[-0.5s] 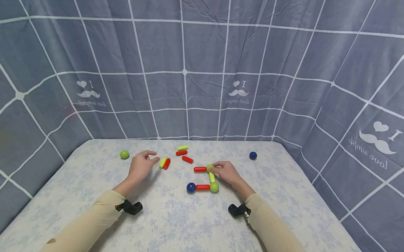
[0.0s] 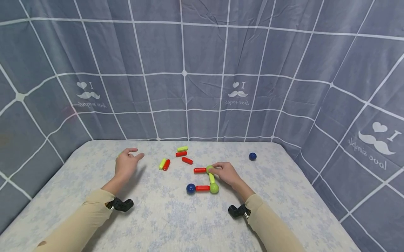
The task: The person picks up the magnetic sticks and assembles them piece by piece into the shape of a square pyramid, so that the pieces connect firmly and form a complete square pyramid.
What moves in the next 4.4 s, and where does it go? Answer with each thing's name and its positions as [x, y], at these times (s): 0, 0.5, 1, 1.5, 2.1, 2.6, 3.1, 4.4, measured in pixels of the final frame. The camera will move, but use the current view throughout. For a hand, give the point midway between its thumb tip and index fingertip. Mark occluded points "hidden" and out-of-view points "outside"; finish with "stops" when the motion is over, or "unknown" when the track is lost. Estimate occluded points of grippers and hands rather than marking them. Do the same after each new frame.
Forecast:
green magnetic ball: [124, 155] [124, 155] [124, 156] [125, 155] [126, 155] [132, 155] [145, 154] [184, 167]
left hand: [137, 151] [121, 149] [119, 154] [119, 155] [122, 155] [129, 155] [143, 154] [183, 166]

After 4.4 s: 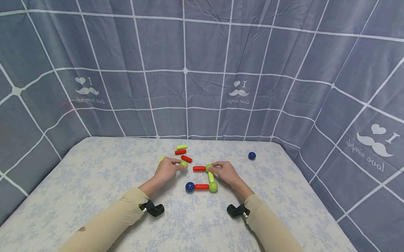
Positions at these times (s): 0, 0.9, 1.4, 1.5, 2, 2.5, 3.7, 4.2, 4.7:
red magnetic stick: [187, 159] [187, 159] [187, 159] [187, 159] [187, 159] [189, 160] [186, 162] [182, 167] [183, 173]
left hand: [182, 165] [187, 163] [184, 159] [184, 159] [183, 159] [185, 161] [183, 165] [179, 170] [180, 176]

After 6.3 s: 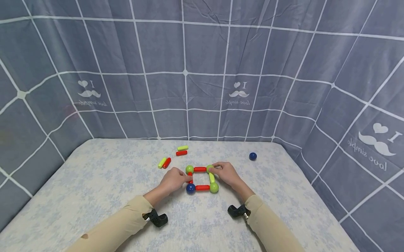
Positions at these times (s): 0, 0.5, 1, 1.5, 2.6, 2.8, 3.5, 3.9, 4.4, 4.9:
yellow-green magnetic stick: [162, 162] [162, 162] [162, 162] [162, 162] [162, 162] [163, 162] [164, 160] [171, 162] [179, 167] [186, 174]
left hand: [187, 183] [183, 176] [166, 161] [159, 161] [158, 167] [158, 167] [161, 161] [168, 163] [176, 168] [184, 175]

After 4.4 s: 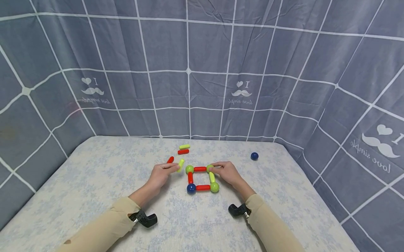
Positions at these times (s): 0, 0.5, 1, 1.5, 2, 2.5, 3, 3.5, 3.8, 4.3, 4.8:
magnetic ball-and-stick frame: [205, 185] [205, 185] [205, 185] [205, 185] [205, 185] [205, 185] [201, 184] [195, 181] [192, 180] stops
green magnetic ball: [189, 169] [189, 169] [189, 169] [189, 169] [189, 169] [189, 169] [191, 166] [200, 162] [205, 164] [210, 167] [209, 167]
red magnetic stick: [200, 169] [200, 169] [200, 169] [200, 169] [200, 169] [200, 169] [201, 168] [207, 169] [209, 173] [211, 177] [211, 176]
red magnetic stick: [191, 178] [191, 178] [191, 178] [191, 178] [191, 178] [191, 175] [192, 171] [193, 168] [196, 167] [200, 167] [200, 167]
yellow-green magnetic stick: [181, 166] [188, 172] [195, 176] [196, 178] [193, 177] [191, 176] [189, 174] [187, 165] [188, 162] [192, 160] [192, 161]
left hand: [177, 166] [185, 173] [192, 177] [194, 179] [192, 180] [190, 181] [186, 182] [183, 171] [184, 167] [188, 164] [188, 164]
right hand: [207, 168] [207, 167] [207, 167] [207, 167] [207, 167] [207, 167] [207, 168] [211, 177] [211, 182] [210, 187] [211, 165]

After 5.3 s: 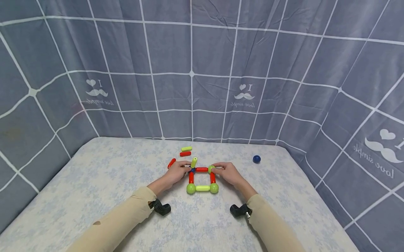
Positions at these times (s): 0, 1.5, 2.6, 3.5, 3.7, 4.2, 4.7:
red magnetic stick: [172, 163] [173, 163] [174, 165] [176, 167] [178, 169] [184, 172] [190, 177]
left hand: [190, 166] [172, 163] [174, 163] [175, 166] [177, 168] [182, 172] [188, 176]

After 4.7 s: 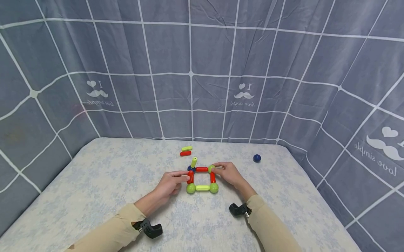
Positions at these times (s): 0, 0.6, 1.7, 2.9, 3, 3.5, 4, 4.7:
magnetic ball-and-stick frame: [194, 181] [194, 181] [193, 173] [196, 173] stops
green magnetic ball: [211, 169] [211, 169] [213, 180] [211, 189] stops
red magnetic stick: [213, 178] [213, 178] [205, 185] [200, 189] stops
red magnetic stick: [202, 169] [202, 169] [207, 173] [210, 179] stops
yellow-green magnetic stick: [194, 162] [194, 162] [203, 160] [209, 165] stops
red magnetic stick: [190, 177] [191, 178] [186, 166] [191, 163] stops
left hand: [188, 176] [190, 183] [182, 171] [185, 168] [185, 168] [184, 165] [183, 155] [183, 154]
right hand: [208, 169] [209, 169] [211, 180] [208, 168] stops

